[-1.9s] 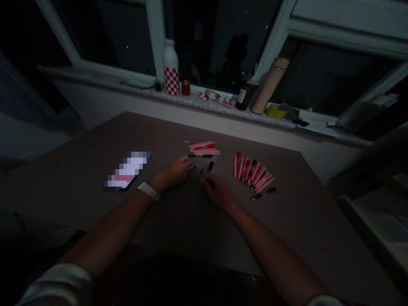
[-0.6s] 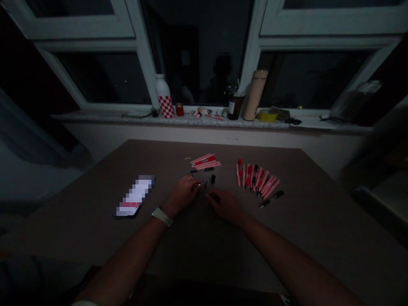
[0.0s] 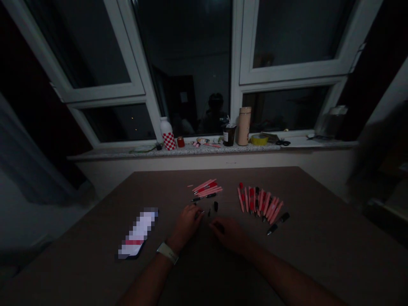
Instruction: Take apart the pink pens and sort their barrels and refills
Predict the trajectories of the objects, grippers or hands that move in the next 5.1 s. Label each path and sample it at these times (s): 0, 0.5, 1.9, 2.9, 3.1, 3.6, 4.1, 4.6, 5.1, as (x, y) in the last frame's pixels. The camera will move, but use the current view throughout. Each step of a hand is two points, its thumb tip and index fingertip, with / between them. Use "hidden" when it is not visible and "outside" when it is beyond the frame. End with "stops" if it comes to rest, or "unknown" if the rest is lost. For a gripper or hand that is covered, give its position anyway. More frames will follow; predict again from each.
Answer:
clear pen barrel: (217, 227) (217, 227) (217, 226) (218, 226) (218, 226) (219, 225) (220, 224) (222, 221) (220, 206)
black pen cap: (215, 207) (215, 207) (215, 207) (215, 207) (215, 207) (215, 207) (215, 207) (217, 203) (204, 207)
left hand: (202, 214)/(203, 213) (200, 212)/(201, 212) (200, 213)/(200, 212) (201, 213)/(202, 212) (200, 212)/(202, 211) (205, 211)/(203, 205) (213, 214)/(209, 205) (219, 207)/(216, 200) (207, 208)/(207, 205)
right hand: (211, 226)/(210, 228) (211, 226)/(210, 229) (212, 226)/(211, 229) (212, 226)/(211, 228) (212, 225)/(211, 228) (212, 225)/(212, 227) (213, 224)/(211, 226) (216, 221)/(214, 224) (219, 212)/(221, 206)

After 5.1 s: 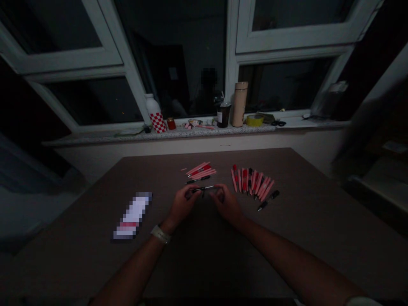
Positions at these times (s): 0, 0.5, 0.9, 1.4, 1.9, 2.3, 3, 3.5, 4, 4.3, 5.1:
clear pen barrel: (213, 188) (211, 192) (212, 191) (217, 189) (219, 187) (220, 188) (221, 189) (219, 190) (215, 192) (215, 193) (210, 197)
black pen cap: (196, 190) (201, 191) (204, 190) (213, 181) (219, 179) (220, 180) (229, 187) (226, 188) (221, 191) (222, 192) hidden
thin pen refill: (203, 194) (203, 194) (203, 194) (203, 194) (203, 194) (205, 193) (208, 192) (207, 193) (207, 195) (201, 197) (185, 201)
left hand: (200, 191)/(199, 188) (200, 193)/(200, 188) (198, 192)/(200, 188) (189, 188)/(189, 186) (206, 196)/(200, 191) (205, 195)/(204, 194) (205, 193)/(205, 193) (204, 194)/(205, 193) (204, 195)/(206, 195) (207, 197)/(205, 191) (182, 182)/(184, 184)
right hand: (211, 194)/(214, 188) (212, 192)/(212, 192) (214, 191)/(213, 189) (216, 189)/(214, 194) (218, 187)/(218, 191) (218, 188)/(219, 191) (219, 188)/(220, 191) (216, 190)/(218, 194) (212, 194)/(214, 193) (211, 195)/(214, 196) (211, 198)/(210, 199)

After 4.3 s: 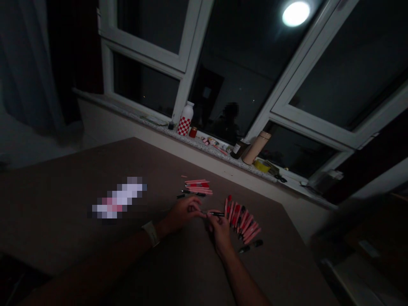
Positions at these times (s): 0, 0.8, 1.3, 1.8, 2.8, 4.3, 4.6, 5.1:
clear pen barrel: (210, 213) (205, 215) (207, 215) (212, 213) (205, 216) (200, 218) (198, 215) (197, 216)
black pen cap: (218, 215) hidden hidden hidden hidden (207, 225) stops
thin pen refill: (196, 210) (180, 207) (182, 206) (183, 205) (185, 201) (192, 204) stops
left hand: (202, 213)/(201, 207) (187, 188)/(186, 191) (185, 207)/(183, 204) (186, 206)/(189, 202) (189, 188)/(185, 185) (187, 186)/(181, 185) (187, 187)/(181, 186) (192, 192)/(187, 189)
right hand: (208, 213)/(208, 216) (207, 216)/(203, 216) (210, 212)/(211, 213) (212, 210)/(209, 213) (202, 216)/(200, 219) (197, 221)/(196, 222) (196, 219)/(197, 219) (194, 222)/(196, 220)

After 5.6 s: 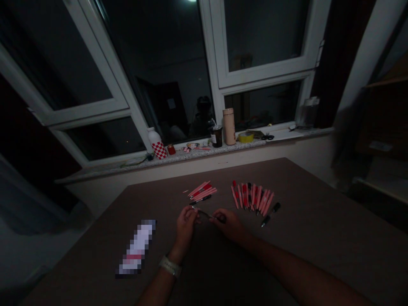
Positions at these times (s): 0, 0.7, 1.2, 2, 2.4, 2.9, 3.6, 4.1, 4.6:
silver pen tip: (192, 207) (195, 212) (195, 209) (195, 209) (192, 208) (196, 212) stops
left hand: (198, 209)/(194, 209) (199, 213)/(193, 214) (198, 210)/(196, 209) (201, 210)/(202, 210) (197, 209)/(195, 208) (202, 213)/(198, 214) (204, 214)/(200, 217) (201, 212)/(199, 214) (202, 213)/(200, 214)

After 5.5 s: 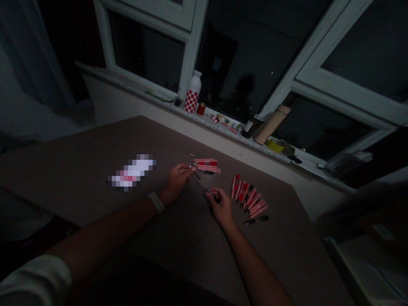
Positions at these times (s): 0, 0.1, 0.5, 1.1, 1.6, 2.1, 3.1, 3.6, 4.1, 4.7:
clear pen barrel: (208, 192) (208, 193) (209, 191) (210, 191) (211, 191) (211, 191) (214, 188) stops
black pen cap: (217, 198) (217, 199) (217, 198) (218, 197) (218, 197) (217, 197) (221, 197) (221, 194) (224, 194) (222, 189)
thin pen refill: (198, 178) (198, 179) (204, 185) (205, 185) (206, 184) (206, 183) (202, 179) (205, 185) (202, 186) (203, 189)
silver pen tip: (191, 167) (191, 167) (195, 171) (200, 179) hidden hidden hidden hidden hidden hidden
left hand: (196, 168)/(191, 169) (197, 169)/(191, 170) (204, 182)/(197, 181) (205, 182)/(203, 180) (204, 177)/(204, 179) (206, 179)/(206, 181) (195, 169)/(194, 168) (204, 183)/(202, 180) (197, 187)/(199, 185) (206, 194)/(207, 190)
right hand: (208, 193)/(209, 192) (207, 194)/(209, 193) (208, 193)/(208, 193) (212, 190)/(206, 197) (211, 190)/(208, 194) (212, 190)/(207, 197) (214, 190)/(211, 186) (213, 190)/(214, 185) (216, 188)/(217, 188) (213, 191)/(219, 185)

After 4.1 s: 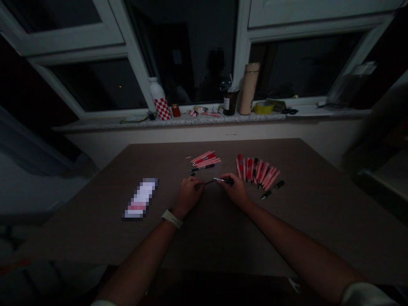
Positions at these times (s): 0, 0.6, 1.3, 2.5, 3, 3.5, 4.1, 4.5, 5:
black pen cap: (229, 181) (225, 178) (225, 173) (231, 179) (232, 178) (232, 179) (233, 179) (233, 179) (227, 185)
left hand: (203, 186)/(204, 183) (213, 189)/(213, 185) (213, 189)/(214, 186) (210, 186)/(208, 181) (205, 186)/(203, 182) (203, 185)/(203, 185) (200, 177)/(200, 179) (200, 178)/(201, 179) (204, 182)/(205, 182)
right hand: (218, 179)/(220, 179) (216, 183)/(220, 175) (220, 180)/(226, 169) (219, 180)/(221, 175) (223, 176)/(226, 172) (223, 176)/(226, 173) (225, 176)/(227, 174) (226, 177)/(226, 175) (218, 184)/(215, 182)

